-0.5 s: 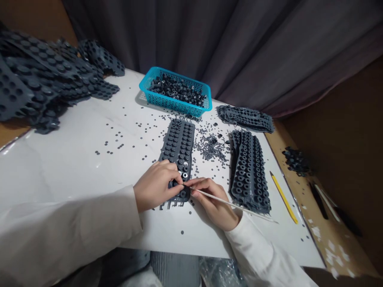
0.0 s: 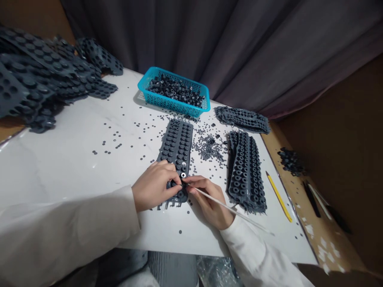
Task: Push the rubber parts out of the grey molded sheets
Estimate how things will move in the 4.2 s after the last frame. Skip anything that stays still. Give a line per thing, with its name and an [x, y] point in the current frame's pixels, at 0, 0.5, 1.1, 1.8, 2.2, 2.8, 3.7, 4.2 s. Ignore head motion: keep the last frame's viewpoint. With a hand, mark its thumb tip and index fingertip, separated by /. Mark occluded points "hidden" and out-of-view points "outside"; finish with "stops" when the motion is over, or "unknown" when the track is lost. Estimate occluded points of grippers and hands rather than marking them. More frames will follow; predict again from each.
long thin white stick: [230, 210] [228, 201] [227, 200] [230, 213] [229, 198] [229, 212] [229, 213] [225, 219]
right hand: [192, 189]/[191, 191] [191, 191]/[191, 192] [190, 191]/[191, 192] [190, 192]/[188, 197] [192, 190]/[193, 191] [189, 197]/[187, 198] [188, 198]/[186, 198] [188, 198]/[184, 200]

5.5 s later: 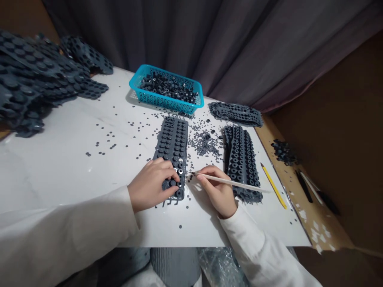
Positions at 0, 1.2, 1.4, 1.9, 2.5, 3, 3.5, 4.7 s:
grey molded rubber sheet: [171, 158] [170, 158] [170, 158] [170, 157] [166, 171] stops
long thin white stick: [230, 183] [206, 180] [204, 181] [212, 167] [215, 178] [208, 192] [211, 179] [212, 179]
left hand: [177, 185]/[178, 182] [155, 232]/[175, 207] [153, 232]/[174, 207] [152, 233]/[173, 204] [151, 238]/[164, 229] [150, 234]/[165, 229] [147, 234]/[164, 228] [153, 235]/[165, 229]
right hand: [198, 175]/[198, 176] [186, 165]/[184, 164] [185, 164]/[182, 163] [197, 148]/[194, 146] [188, 168]/[187, 168] [188, 170]/[182, 170] [187, 166]/[185, 167] [188, 167]/[186, 168]

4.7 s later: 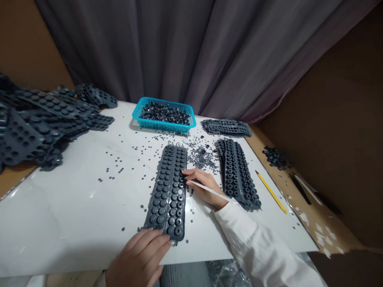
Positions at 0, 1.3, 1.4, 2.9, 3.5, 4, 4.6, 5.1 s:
long thin white stick: [211, 191] [212, 177] [210, 178] [212, 170] [206, 174] [216, 165] [212, 166] [215, 164]
left hand: [162, 251]/[173, 244] [162, 252]/[171, 246] [160, 252]/[172, 246] [160, 255]/[171, 248] [161, 257]/[172, 248] [162, 258]/[171, 248] [162, 257]/[172, 249] [162, 261]/[172, 248]
right hand: [188, 182]/[186, 183] [193, 165]/[190, 166] [189, 169]/[188, 170] [192, 159]/[191, 159] [192, 159]/[189, 160] [197, 157]/[197, 159] [201, 152]/[199, 152] [198, 157]/[198, 159]

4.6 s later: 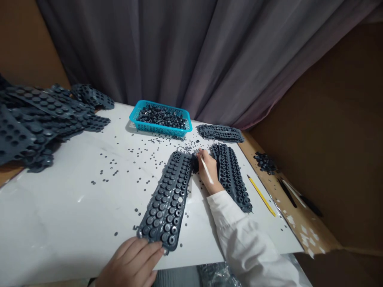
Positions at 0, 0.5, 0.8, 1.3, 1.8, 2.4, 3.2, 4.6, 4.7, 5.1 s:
long thin white stick: [206, 170] [210, 168] [209, 168] [216, 236] outside outside outside [213, 268] [214, 269] [210, 286]
right hand: [197, 156]/[194, 156] [193, 161]/[193, 162] [202, 156]/[199, 159] [184, 215]/[182, 216] [172, 263]/[167, 261] [171, 260]/[168, 259] [172, 249]/[167, 248] [176, 245]/[173, 245] [175, 246]/[173, 246] [183, 229]/[175, 228]

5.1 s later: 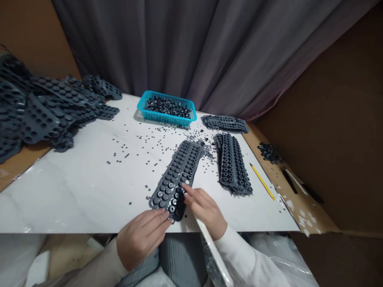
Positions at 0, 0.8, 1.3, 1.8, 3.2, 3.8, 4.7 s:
long thin white stick: [211, 244] [208, 251] [208, 244] [215, 227] [208, 239] [211, 222] [211, 215]
right hand: [187, 202]/[180, 201] [180, 209]/[175, 209] [185, 201]/[178, 199] [183, 214]/[179, 212] [181, 203]/[179, 203] [184, 201]/[182, 200] [186, 195]/[184, 194]

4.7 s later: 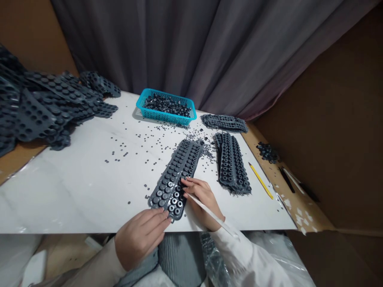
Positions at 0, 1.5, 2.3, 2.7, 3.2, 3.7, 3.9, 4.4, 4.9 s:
long thin white stick: [211, 214] [218, 184] [219, 192] [218, 193] [219, 201] [219, 202] [219, 203] [219, 205] [219, 193]
left hand: [162, 226]/[172, 221] [177, 188]/[179, 186] [180, 183]/[177, 186] [180, 183]/[177, 185] [180, 183]/[177, 186] [180, 184]/[177, 186] [180, 184]/[177, 186] [180, 184]/[177, 187] [180, 188]/[179, 187]
right hand: [186, 194]/[184, 193] [193, 181]/[192, 181] [190, 189]/[190, 188] [190, 188]/[189, 188] [190, 189]/[187, 190] [190, 189]/[186, 190] [190, 188]/[186, 189] [190, 186]/[186, 188] [193, 184]/[191, 185]

